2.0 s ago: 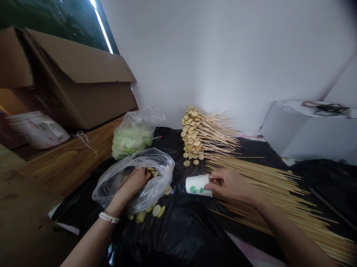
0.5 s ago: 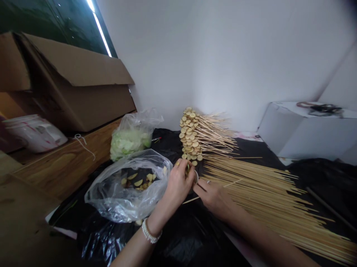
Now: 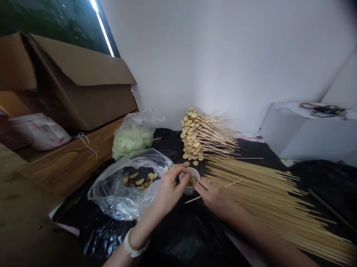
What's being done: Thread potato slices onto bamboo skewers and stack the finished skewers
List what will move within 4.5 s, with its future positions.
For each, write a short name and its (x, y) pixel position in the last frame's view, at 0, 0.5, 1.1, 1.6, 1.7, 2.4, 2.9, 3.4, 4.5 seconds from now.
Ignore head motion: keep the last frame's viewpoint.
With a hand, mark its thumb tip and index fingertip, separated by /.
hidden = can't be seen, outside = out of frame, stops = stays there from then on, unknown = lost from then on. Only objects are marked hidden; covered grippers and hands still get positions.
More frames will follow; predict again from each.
handful of potato slices: hidden hidden (149, 180) (150, 181) (150, 181) (140, 175) (146, 181) (193, 175) (188, 177)
left hand: (188, 174)/(190, 175) (143, 187)/(143, 182) (154, 188)/(152, 179) (153, 187)/(155, 182) (154, 187)/(155, 183) (146, 167)/(145, 169) (152, 170)/(154, 171) (202, 176)/(201, 173) (175, 224)/(180, 213)

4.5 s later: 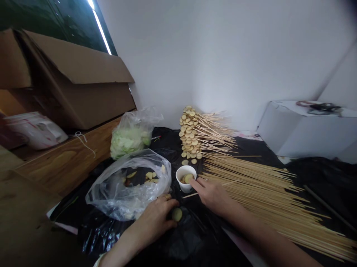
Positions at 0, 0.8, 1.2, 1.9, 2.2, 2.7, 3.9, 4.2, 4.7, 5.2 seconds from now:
clear plastic bag of potato slices: (129, 185) (85, 183) (73, 183) (81, 180) stops
bamboo skewer: (210, 189) (210, 189) (211, 189) (210, 185) (213, 184) (217, 179) (209, 177) stops
round potato slice: (177, 214) hidden hidden (176, 153) (173, 153) (175, 156) (174, 158) (175, 158) (176, 160) (176, 160)
right hand: (196, 189)/(189, 180) (199, 188)/(189, 180) (199, 188)/(189, 180) (196, 182)/(190, 176) (194, 181)/(190, 172) (206, 172)/(203, 168) (195, 171)/(189, 163) stops

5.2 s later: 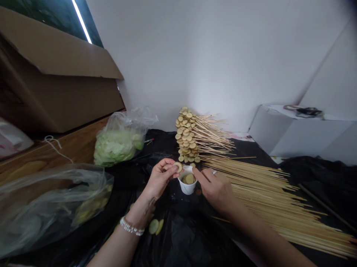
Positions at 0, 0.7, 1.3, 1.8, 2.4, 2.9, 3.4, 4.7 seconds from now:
left hand: (178, 168)/(175, 165) (178, 168)/(175, 165) (181, 170)/(176, 167) (178, 166)/(179, 166) (177, 165)/(179, 167) (179, 167)/(181, 169) (181, 168)/(182, 170) (172, 160)/(175, 163)
right hand: (200, 177)/(193, 169) (200, 178)/(193, 170) (198, 181)/(192, 173) (200, 178)/(193, 170) (201, 178)/(196, 180) stops

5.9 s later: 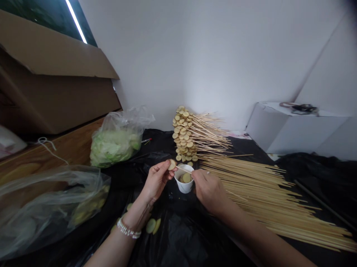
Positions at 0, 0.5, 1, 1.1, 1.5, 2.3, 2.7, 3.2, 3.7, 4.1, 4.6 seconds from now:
bamboo skewer: (209, 183) (210, 185) (207, 183) (207, 183) (200, 181) (197, 180) (203, 180) (201, 184) (201, 184) (202, 179) (200, 175)
round potato slice: (171, 164) (173, 165) (169, 163) (170, 163) (176, 168) (182, 171) (189, 166) (186, 168) (185, 169) (188, 164) (186, 169)
round potato slice: hidden hidden hidden hidden hidden hidden hidden hidden (175, 179) (170, 162) (163, 159)
left hand: (171, 162)/(175, 165) (172, 163)/(179, 167) (169, 161)/(175, 163) (168, 161)/(175, 164) (175, 165)/(180, 171) (177, 167)/(186, 178) (183, 174)/(188, 172) (184, 182)/(188, 174) (184, 182)/(184, 181) (169, 161)/(166, 163) (164, 162)/(164, 158)
right hand: (197, 177)/(193, 182) (196, 178)/(193, 184) (196, 177)/(192, 180) (197, 177)/(192, 180) (194, 180)/(190, 182) (192, 177)/(189, 180) (193, 171)/(191, 168) (192, 175)/(187, 170) (192, 176)/(187, 172) (194, 172)/(191, 168) (195, 173)/(191, 173)

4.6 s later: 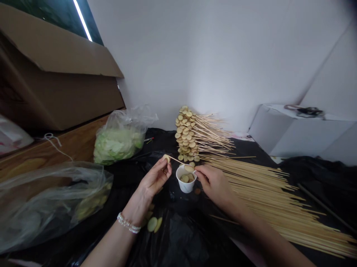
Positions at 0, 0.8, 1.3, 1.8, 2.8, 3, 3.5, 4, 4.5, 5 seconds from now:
right hand: (198, 173)/(193, 173) (201, 173)/(196, 173) (200, 174)/(197, 179) (202, 174)/(197, 174) (203, 174)/(199, 176) (204, 174)/(200, 177) (206, 175)/(199, 175) (204, 175)/(200, 179) stops

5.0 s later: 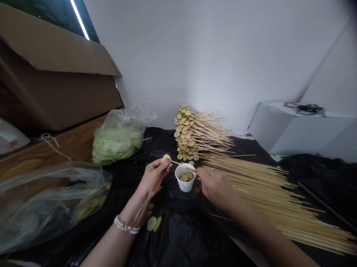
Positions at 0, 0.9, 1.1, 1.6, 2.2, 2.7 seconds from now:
bamboo skewer: (203, 174) (201, 182) (202, 178) (199, 184) (205, 177) (200, 179)
round potato slice: (167, 159) (167, 159) (167, 158) (178, 166) (180, 165) (182, 165)
left hand: (170, 161)/(169, 162) (171, 162)/(172, 162) (171, 161)/(171, 162) (180, 167)/(181, 171) (188, 177)/(192, 175) (181, 192)/(194, 187)
right hand: (202, 175)/(197, 178) (197, 178)/(196, 186) (200, 178)/(195, 181) (193, 177)/(192, 186) (197, 170)/(199, 172) (193, 182)/(195, 177)

